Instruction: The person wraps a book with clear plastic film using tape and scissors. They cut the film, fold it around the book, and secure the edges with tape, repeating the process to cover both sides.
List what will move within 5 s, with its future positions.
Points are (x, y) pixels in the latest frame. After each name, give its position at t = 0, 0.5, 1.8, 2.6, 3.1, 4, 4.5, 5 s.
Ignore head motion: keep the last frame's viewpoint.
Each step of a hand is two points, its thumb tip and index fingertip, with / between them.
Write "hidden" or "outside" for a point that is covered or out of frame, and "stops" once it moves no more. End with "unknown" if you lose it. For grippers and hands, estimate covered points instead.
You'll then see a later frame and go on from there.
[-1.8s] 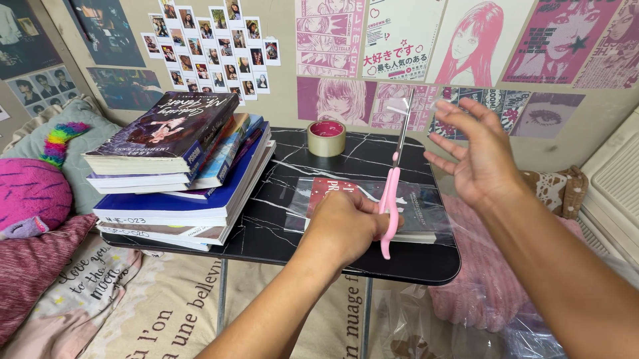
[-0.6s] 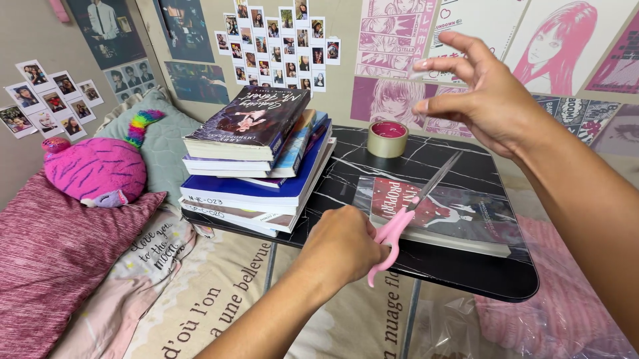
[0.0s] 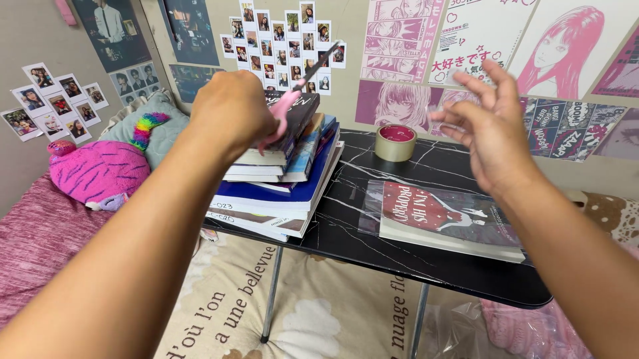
pink-handled scissors: (294, 93) (288, 119) (280, 124) stops
small piece of clear tape: (442, 105) (448, 122) (502, 201) (493, 199) (483, 200) (439, 225) (419, 224) (429, 228)
left hand: (268, 131)/(250, 125) (246, 130)/(247, 122) (502, 195)/(496, 192) (503, 206)/(483, 196) (479, 196)/(471, 197) (446, 225)/(437, 215) (425, 223)/(418, 229) (432, 233)/(421, 229)
right hand: (457, 104)/(487, 62) (465, 130)/(481, 101) (523, 208)/(516, 169) (508, 196)/(496, 206) (501, 194)/(488, 204) (469, 261)/(467, 217) (470, 259)/(468, 231) (472, 232)/(471, 227)

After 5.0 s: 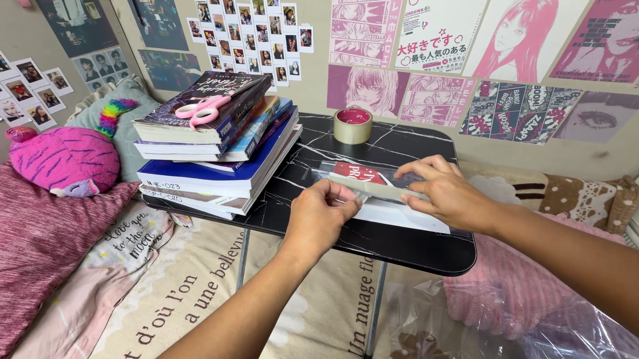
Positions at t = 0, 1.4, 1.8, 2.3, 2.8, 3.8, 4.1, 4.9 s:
red and gray paperback in clear film: (389, 189) (393, 161) (389, 167) (392, 179) stops
left hand: (358, 203)/(350, 201) (389, 209)/(389, 182) (386, 206)/(385, 188) (384, 206)/(383, 189) (384, 208)/(385, 193) (375, 197)/(384, 200) (371, 203)/(381, 205) (376, 202)/(384, 208)
right hand: (404, 204)/(407, 199) (412, 135)/(413, 137) (409, 170)/(415, 165) (412, 221)/(419, 206) (398, 222)/(400, 216) (401, 222)/(400, 191) (400, 222)/(400, 193) (402, 221)/(392, 200)

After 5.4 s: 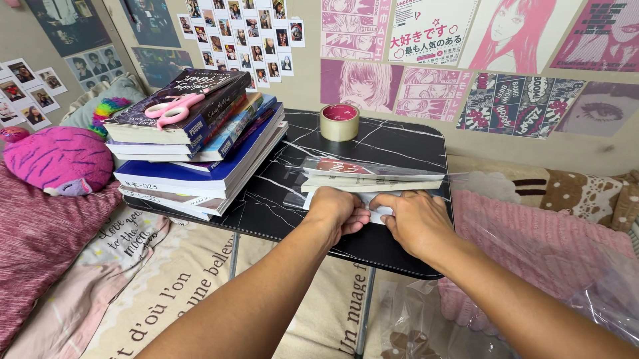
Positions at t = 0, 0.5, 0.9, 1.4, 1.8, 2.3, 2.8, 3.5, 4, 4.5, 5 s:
red and gray paperback in clear film: (373, 181) (374, 181) (376, 179) (376, 180) (374, 180) (376, 171) (367, 154) (376, 152) (375, 148) (380, 176) (375, 182)
left hand: (355, 201)/(364, 206) (358, 202)/(367, 209) (349, 212)/(355, 193) (360, 221)/(362, 215) (341, 233)/(345, 226) (347, 190)/(360, 179) (338, 200)/(349, 183) (367, 176)/(362, 157) (349, 144)/(357, 134) (358, 159)/(372, 144) (343, 197)/(336, 217)
right hand: (386, 219)/(375, 206) (387, 221)/(379, 207) (389, 221)/(380, 208) (387, 220)/(380, 209) (387, 221)/(384, 212) (378, 199)/(370, 187) (374, 188)/(374, 168) (414, 182)/(420, 177) (394, 185)/(388, 169) (362, 160)/(344, 189) (361, 159)/(340, 193)

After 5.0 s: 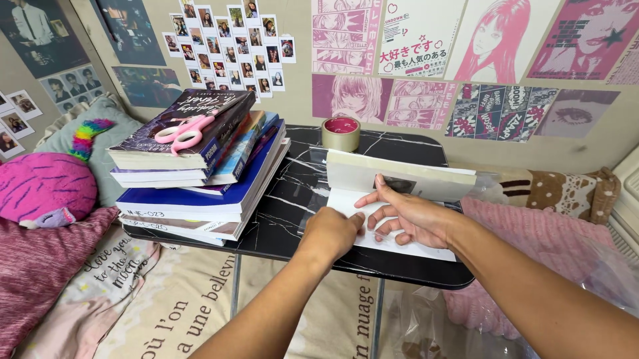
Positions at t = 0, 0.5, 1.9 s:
left hand: (363, 214)/(356, 234) (376, 241)/(360, 243) (346, 221)/(339, 219)

